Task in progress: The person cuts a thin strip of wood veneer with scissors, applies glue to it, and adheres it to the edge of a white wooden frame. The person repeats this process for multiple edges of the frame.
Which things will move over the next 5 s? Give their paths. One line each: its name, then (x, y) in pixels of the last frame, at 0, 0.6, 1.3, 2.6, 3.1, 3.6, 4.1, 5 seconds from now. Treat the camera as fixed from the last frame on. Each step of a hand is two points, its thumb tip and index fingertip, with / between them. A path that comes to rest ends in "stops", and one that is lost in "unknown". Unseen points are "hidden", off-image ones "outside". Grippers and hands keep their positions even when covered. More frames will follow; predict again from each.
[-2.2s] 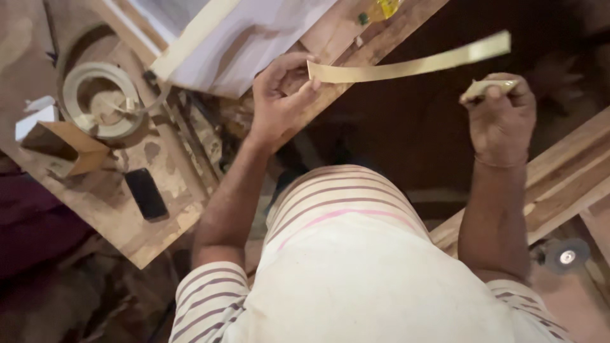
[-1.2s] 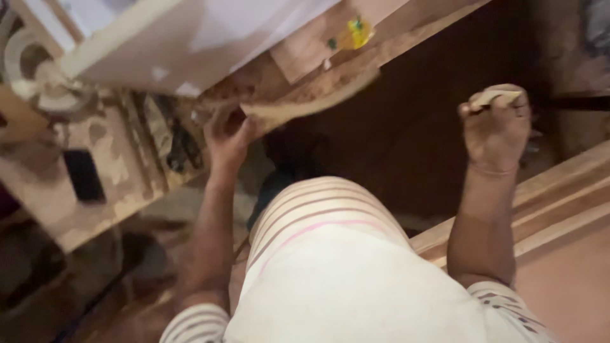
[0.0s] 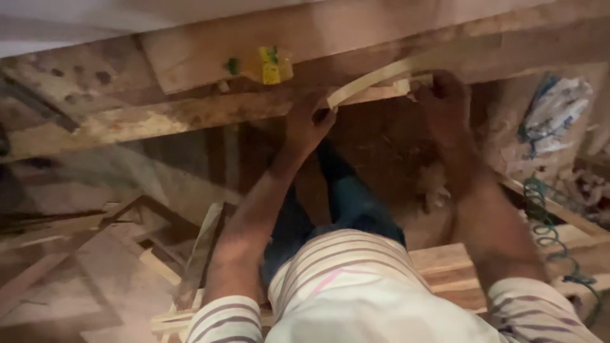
long thin veneer strip: (402, 66) (415, 40) (410, 58) (395, 66) (406, 49) (430, 60) (385, 72) (362, 75)
small wooden glue spreader: (413, 84) (418, 65) (378, 84) (339, 110) (367, 92) (446, 78) hidden hidden
left hand: (333, 109)/(323, 91) (339, 114)/(331, 97) (341, 114)/(332, 98) (334, 119)/(329, 99) (334, 112)/(327, 95) (353, 100)/(347, 78) (334, 94)/(338, 69) (316, 95)/(319, 79)
right hand: (416, 84)/(415, 79) (416, 70)/(420, 64) (379, 93)/(381, 76) (340, 113)/(340, 106) (370, 92)/(371, 89) (445, 85)/(448, 79) (394, 77)/(389, 72) (397, 83)/(382, 80)

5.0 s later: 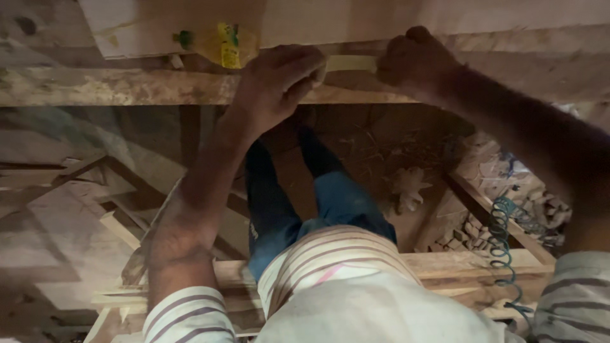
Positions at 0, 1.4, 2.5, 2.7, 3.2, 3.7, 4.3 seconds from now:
long thin veneer strip: (370, 64) (425, 79) (349, 119) (388, 75) (386, 43) (383, 58) (407, 74)
small wooden glue spreader: hidden hidden (473, 135) (455, 167) (444, 132) (432, 107) (439, 89)
left hand: (315, 78)/(321, 61) (313, 73)/(319, 48) (255, 40)/(253, 26) (304, 4)/outside outside (291, 1)/(292, 7) (292, 27)/(291, 30)
right hand: (403, 76)/(388, 70) (494, 69)/(486, 71) (475, 140)/(482, 130) (455, 171)/(462, 164) (451, 137)/(453, 127) (438, 112)/(439, 98) (445, 96)/(448, 85)

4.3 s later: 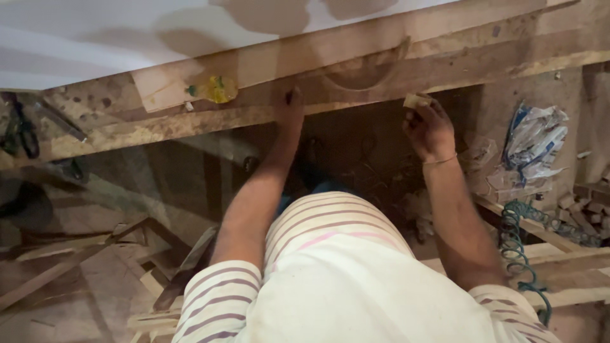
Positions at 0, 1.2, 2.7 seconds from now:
small wooden glue spreader: (417, 101) (265, 79) (321, 180)
left hand: (296, 89)/(295, 93) (165, 208)/(163, 205) (191, 148)/(192, 144)
right hand: (423, 105)/(422, 96) (261, 85)/(258, 77) (326, 184)/(327, 176)

